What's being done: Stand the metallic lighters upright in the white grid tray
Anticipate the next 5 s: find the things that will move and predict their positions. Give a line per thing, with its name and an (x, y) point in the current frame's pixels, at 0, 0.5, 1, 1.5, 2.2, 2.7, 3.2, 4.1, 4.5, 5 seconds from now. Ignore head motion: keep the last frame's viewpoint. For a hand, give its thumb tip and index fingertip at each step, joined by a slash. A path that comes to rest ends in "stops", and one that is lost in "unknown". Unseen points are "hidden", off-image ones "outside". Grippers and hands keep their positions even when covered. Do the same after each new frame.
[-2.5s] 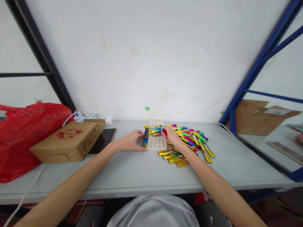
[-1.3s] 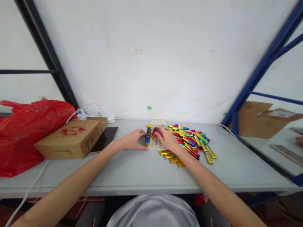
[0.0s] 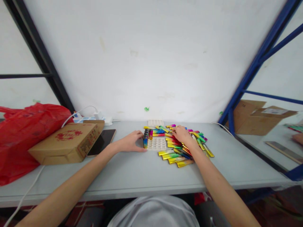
green and gold lighter: (172, 131) (170, 123) (165, 131) (163, 130) (157, 136) (151, 136) stops
red and gold lighter: hidden hidden hidden hidden hidden hidden hidden (172, 132) (172, 125) (163, 130)
right hand: (173, 132)/(173, 133) (171, 121)/(168, 122) (162, 125)/(161, 131) (159, 129)/(164, 136) (153, 133)/(159, 138) (151, 136)/(154, 138) (152, 134)/(155, 138) (175, 132)/(174, 132) (172, 126)/(172, 125) (161, 125)/(162, 131)

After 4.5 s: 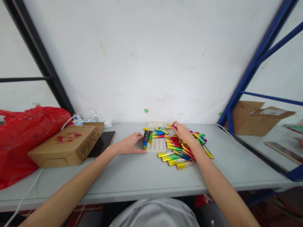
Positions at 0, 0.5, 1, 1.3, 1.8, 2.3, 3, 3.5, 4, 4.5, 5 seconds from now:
red and gold lighter: (172, 127) (163, 132) (162, 132) (164, 132) (163, 133) (158, 134) (151, 140) stops
blue and gold lighter: hidden hidden hidden hidden hidden hidden hidden (157, 134) (160, 134) (165, 127) (164, 130)
right hand: (172, 128)/(172, 127) (161, 126)/(162, 133) (157, 128)/(162, 137) (158, 130)/(164, 137) (156, 130)/(163, 138) (155, 132)/(157, 136) (151, 139)/(154, 141) (159, 131)/(159, 136) (161, 136)/(160, 135) (165, 123)/(166, 125) (161, 125)/(162, 129)

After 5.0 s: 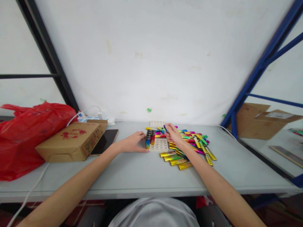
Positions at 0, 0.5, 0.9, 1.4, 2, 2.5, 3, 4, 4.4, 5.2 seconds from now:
blue and gold lighter: (166, 130) (167, 133) (165, 132) (157, 139) (153, 140) (152, 142) (152, 142) (152, 142) (152, 142) hidden
pink and gold lighter: hidden hidden hidden hidden hidden (171, 129) (171, 123) (168, 132) (164, 132) (155, 142)
right hand: (164, 125)/(165, 129) (166, 126)/(168, 136) (163, 124)/(164, 135) (157, 132)/(158, 135) (151, 141)/(154, 139) (174, 132)/(170, 127) (171, 124)/(169, 123) (166, 126)/(169, 135) (164, 125)/(160, 133) (153, 143)/(155, 146)

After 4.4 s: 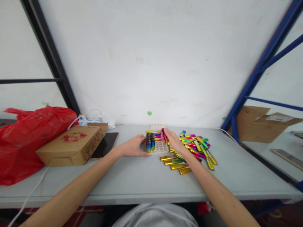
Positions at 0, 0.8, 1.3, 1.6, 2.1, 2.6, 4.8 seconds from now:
white grid tray: (158, 148) (157, 148) (155, 148) (151, 149) (151, 148) (157, 145) hidden
pink and gold lighter: (165, 136) (155, 145) (150, 147) (145, 148) (146, 147) (152, 144) (148, 145)
red and gold lighter: hidden hidden (160, 139) (160, 139) (161, 133) (167, 136) (156, 139)
left hand: (150, 156)/(148, 144) (150, 156)/(148, 144) (146, 156)/(144, 145) (140, 156)/(141, 144) (143, 156)/(141, 144) (150, 153)/(146, 145) unknown
right hand: (164, 128)/(160, 136) (153, 147)/(155, 149) (164, 135)/(164, 138) (162, 141)/(160, 138) (162, 134)/(163, 132) (166, 126)/(164, 133) (170, 132)/(169, 134)

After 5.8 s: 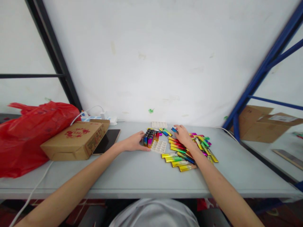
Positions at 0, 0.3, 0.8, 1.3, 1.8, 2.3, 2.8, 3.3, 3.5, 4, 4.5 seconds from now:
white grid tray: (156, 145) (156, 145) (156, 146) (156, 146) (156, 146) (156, 147) (152, 146) (148, 145) (149, 145) (149, 145) (157, 144)
pink and gold lighter: (150, 143) (150, 143) (150, 143) (150, 143) (150, 143) (150, 143) (150, 143) (142, 142) (142, 143) (142, 143) (150, 141)
blue and gold lighter: (175, 131) (174, 127) (168, 132) (169, 132) (165, 133) (159, 137) (157, 136) (148, 136) (148, 137) (148, 136) (156, 135)
blue and gold lighter: hidden hidden hidden hidden hidden hidden hidden (154, 130) (158, 131) (164, 133) (166, 134)
pink and gold lighter: hidden hidden hidden hidden hidden hidden hidden (153, 134) (156, 136) (160, 136) (160, 136)
right hand: (176, 132)/(174, 127) (172, 127)/(173, 125) (161, 130)/(166, 138) (164, 130)/(169, 139) (161, 132)/(163, 137) (157, 138)/(160, 140) (156, 135)/(161, 141) (158, 138)/(154, 132) (162, 137)/(159, 135) (167, 134)/(166, 133) (166, 136)/(165, 135)

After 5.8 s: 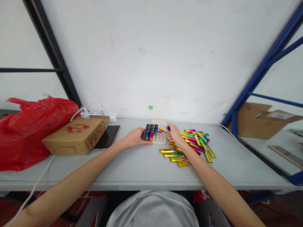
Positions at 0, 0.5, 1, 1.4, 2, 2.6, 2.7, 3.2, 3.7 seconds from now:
blue and gold lighter: (167, 128) (166, 128) (159, 132) (156, 134) stops

